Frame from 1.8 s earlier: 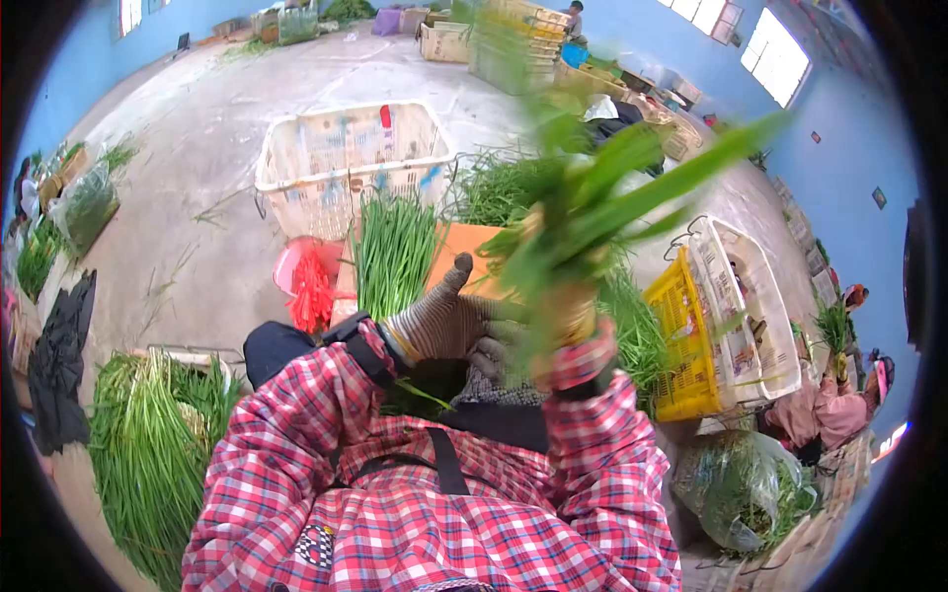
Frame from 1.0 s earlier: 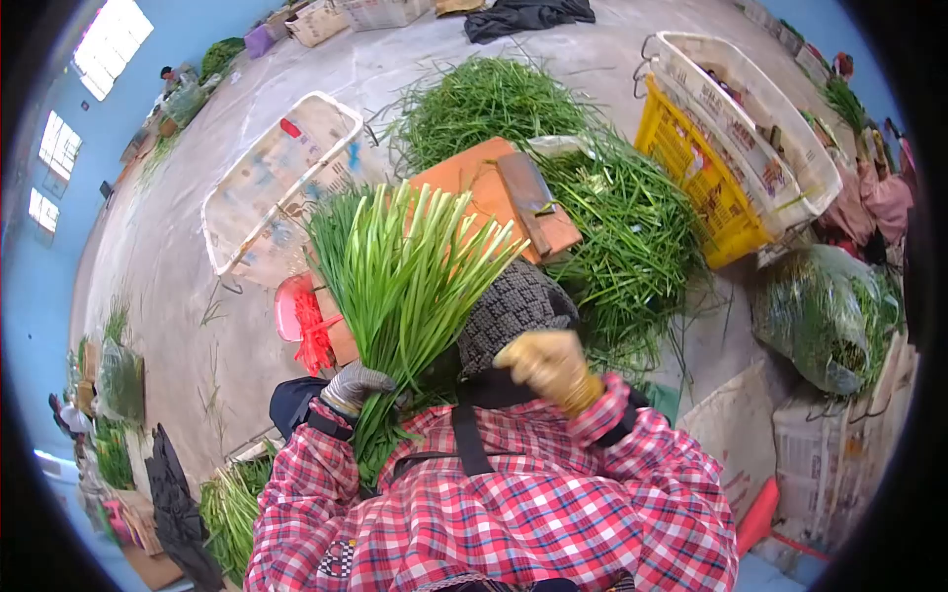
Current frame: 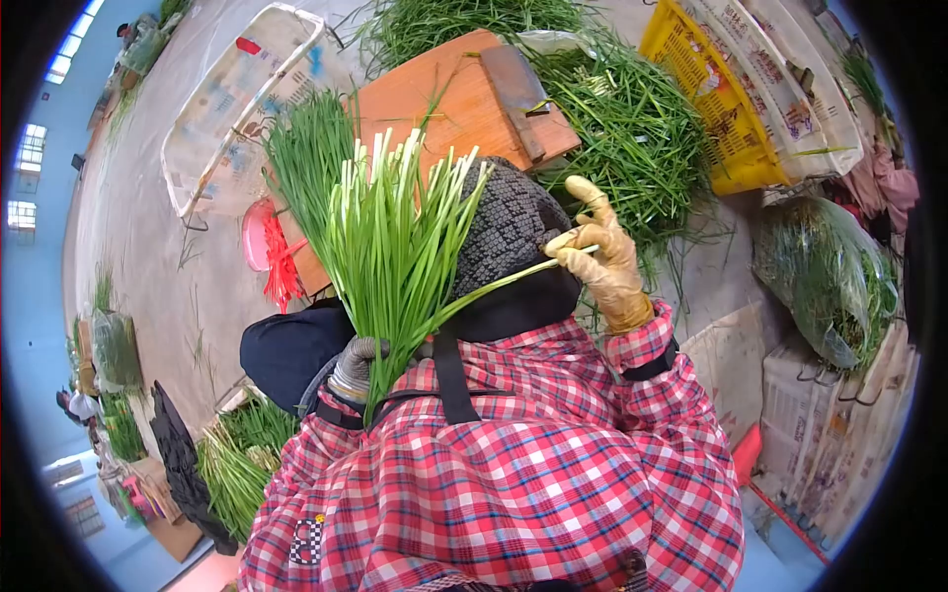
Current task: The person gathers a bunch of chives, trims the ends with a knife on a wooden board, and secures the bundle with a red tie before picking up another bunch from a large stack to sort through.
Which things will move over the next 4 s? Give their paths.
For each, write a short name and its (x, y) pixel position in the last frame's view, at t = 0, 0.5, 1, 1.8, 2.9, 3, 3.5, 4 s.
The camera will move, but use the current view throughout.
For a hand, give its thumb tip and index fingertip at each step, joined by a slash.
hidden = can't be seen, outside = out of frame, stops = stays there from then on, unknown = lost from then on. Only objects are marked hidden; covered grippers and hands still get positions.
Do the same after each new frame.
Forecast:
bunch of green chives: (394, 266) (394, 265) (390, 266) (424, 266) (439, 273) stops
left hand: (384, 347)/(414, 326) (391, 353)/(415, 324) (390, 355)/(414, 333) (399, 367)/(411, 338) (389, 369)/(411, 346) (389, 369)/(413, 343) (386, 365)/(408, 344) (401, 376)/(421, 341)
right hand: (562, 257)/(566, 254) (489, 366)/(496, 363) (680, 187)/(681, 162) (617, 136)/(603, 132) (666, 101)/(681, 75) (588, 137)/(580, 113) (520, 216)/(517, 216) (578, 168)/(558, 130)

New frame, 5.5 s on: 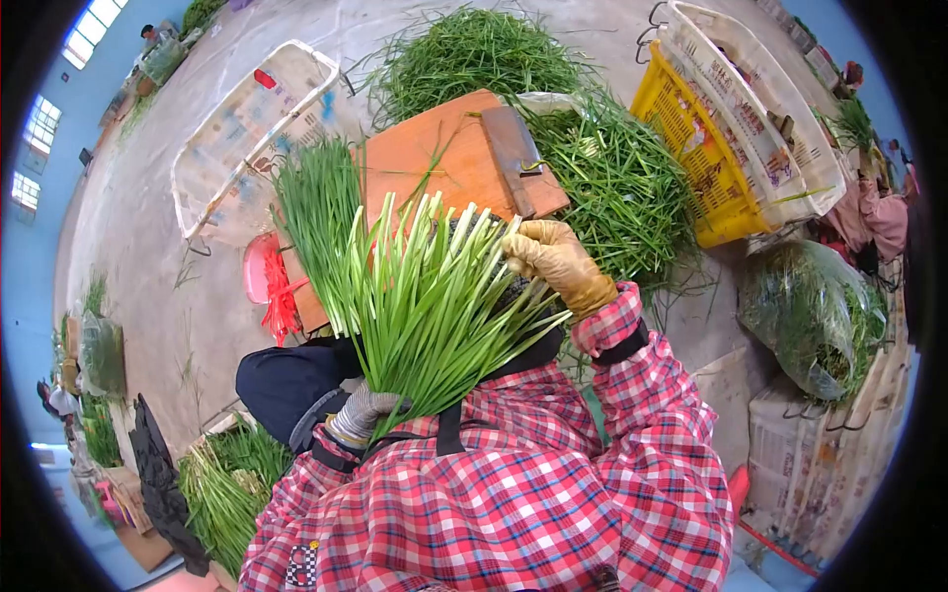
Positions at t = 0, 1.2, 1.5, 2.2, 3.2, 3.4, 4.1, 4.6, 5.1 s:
left hand: (404, 403)/(414, 372) (385, 400)/(408, 373) (393, 401)/(412, 370) (401, 401)/(410, 368) (392, 400)/(404, 371) (394, 399)/(402, 373) (400, 402)/(403, 372) (402, 403)/(402, 367) (383, 396)/(394, 368)
right hand: (507, 240)/(500, 250) (697, 156)/(702, 146) (482, 233)/(475, 196) (468, 285)/(478, 263) (508, 221)/(507, 166) (521, 166)/(516, 167) (644, 94)/(642, 66) (527, 260)/(514, 242) (613, 193)/(604, 191)

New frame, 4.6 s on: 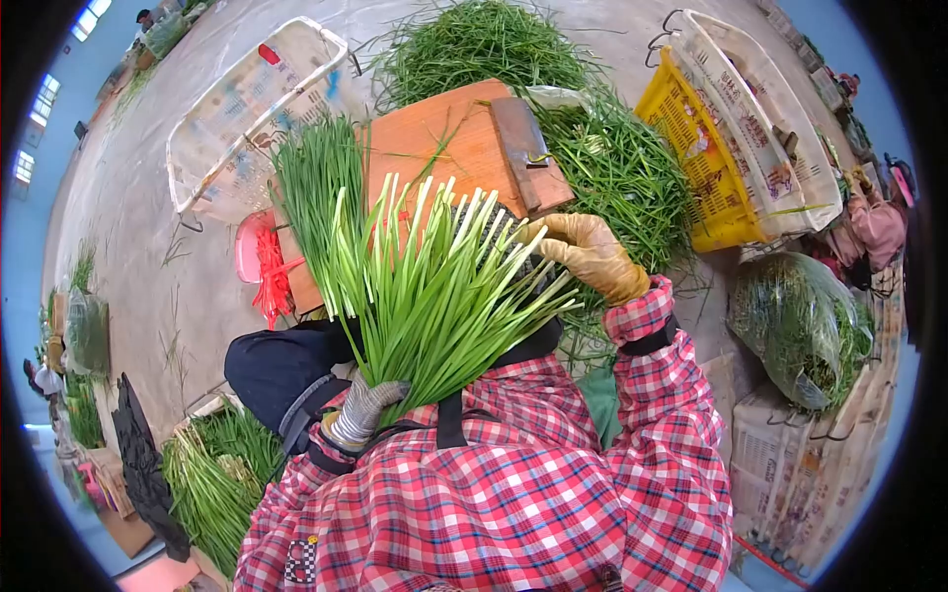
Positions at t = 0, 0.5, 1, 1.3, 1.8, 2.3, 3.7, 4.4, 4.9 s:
bunch of green chives: (425, 303) (417, 306) (410, 309) (404, 310) (409, 311) (415, 310) (413, 307) (429, 309) (441, 312)
left hand: (402, 391)/(403, 353) (382, 383)/(394, 354) (376, 376)/(396, 349) (371, 372)/(391, 348) (372, 377)/(390, 348) (381, 383)/(394, 349) (390, 386)/(392, 355) (410, 383)/(410, 353) (415, 389)/(415, 361)
right hand: (541, 250)/(528, 232) (629, 191)/(620, 188) (490, 292)/(477, 252) (499, 297)/(490, 291) (660, 172)/(667, 141) (499, 217)/(502, 210) (538, 228)/(542, 222) (491, 263)/(484, 258) (679, 139)/(699, 119)

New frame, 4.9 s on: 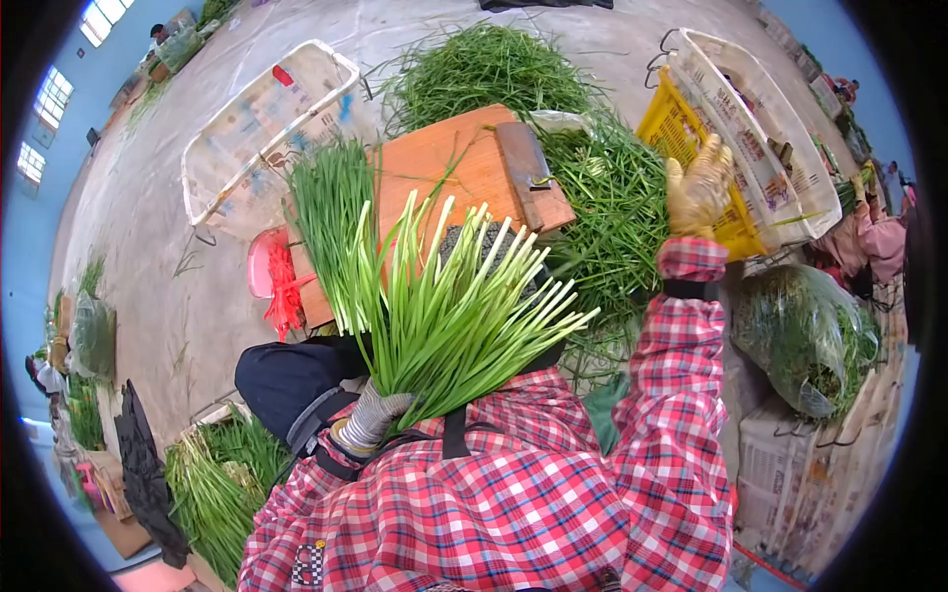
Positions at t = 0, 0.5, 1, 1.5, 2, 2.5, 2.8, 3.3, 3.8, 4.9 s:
bunch of green chives: (447, 326) (441, 326) (437, 324) (435, 321) (435, 328) (424, 328) (420, 324) (429, 319) (436, 322) (439, 322)
left hand: (421, 398)/(422, 373) (420, 401)/(419, 367) (410, 396)/(413, 362) (398, 395)/(408, 367) (383, 378)/(404, 360) (382, 378)/(403, 362) (380, 379)/(399, 360) (403, 394)/(407, 361) (417, 395)/(416, 364) (411, 380)/(417, 363)
right hand: (672, 156)/(689, 135) (489, 254)/(477, 246) (490, 253)/(488, 250) (699, 122)/(689, 115) (753, 120)/(741, 107) (483, 289)/(493, 269) (484, 305)/(489, 298) (605, 216)/(609, 210) (467, 267)/(464, 237) (509, 274)/(498, 275)

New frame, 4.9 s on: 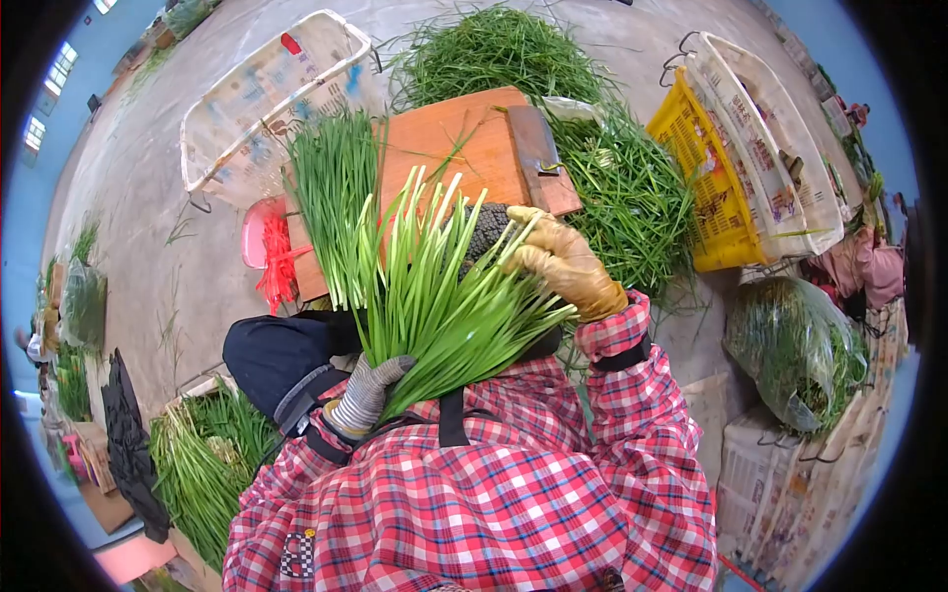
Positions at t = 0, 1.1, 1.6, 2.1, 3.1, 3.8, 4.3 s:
bunch of green chives: (441, 303) (457, 302) (460, 300) (460, 303) (435, 307) (424, 315) (425, 311)
left hand: (409, 362)/(415, 344) (422, 377)/(419, 349) (416, 372)/(419, 349) (426, 378)/(425, 354) (402, 356)/(411, 350) (392, 351)/(405, 338) (390, 348)/(400, 332)
right hand: (519, 259)/(507, 259) (495, 203)/(489, 192) (687, 92)/(702, 84) (501, 216)/(497, 220) (500, 269)/(503, 237) (493, 291)/(488, 281) (581, 239)/(564, 225)

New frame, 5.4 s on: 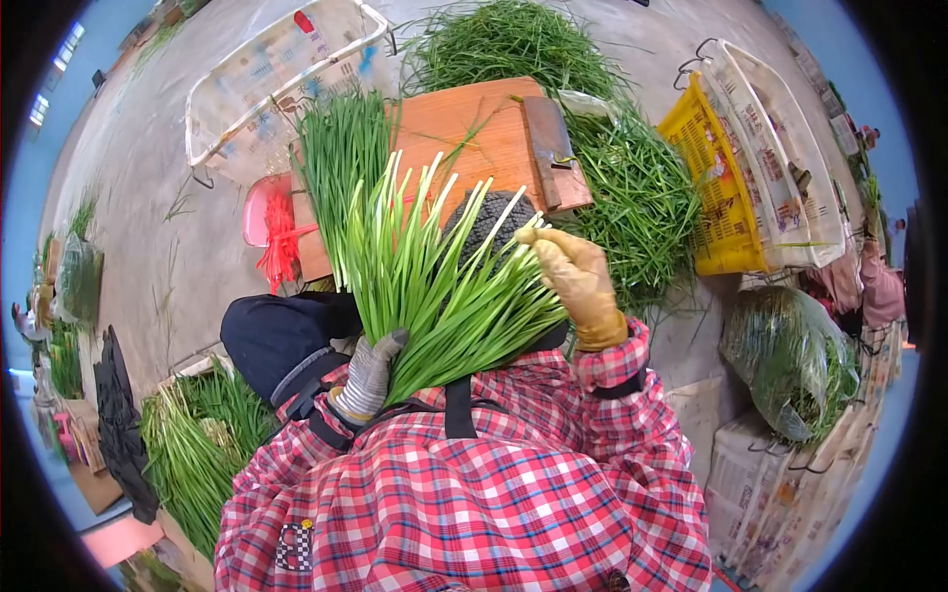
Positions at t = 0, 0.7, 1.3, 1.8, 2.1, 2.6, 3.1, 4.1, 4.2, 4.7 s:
bunch of green chives: (432, 296) (437, 295) (450, 291) (460, 291) (473, 289) (468, 288) (477, 299) (488, 297) stops
left hand: (397, 336)/(405, 322) (406, 340)/(414, 330) (412, 346)/(415, 331) (427, 354)/(427, 342) (435, 358)/(436, 351) (431, 356)/(435, 348) (419, 345)/(433, 348) (424, 340)/(434, 339) stops
right hand: (539, 246)/(524, 244) (495, 256)/(485, 258) (781, 155)/(768, 145) (550, 221)/(541, 219) (631, 151)/(615, 159) (570, 127)/(556, 125) (470, 196)/(434, 180) (584, 133)/(576, 95) (527, 178)/(505, 151) (502, 190)/(496, 186)

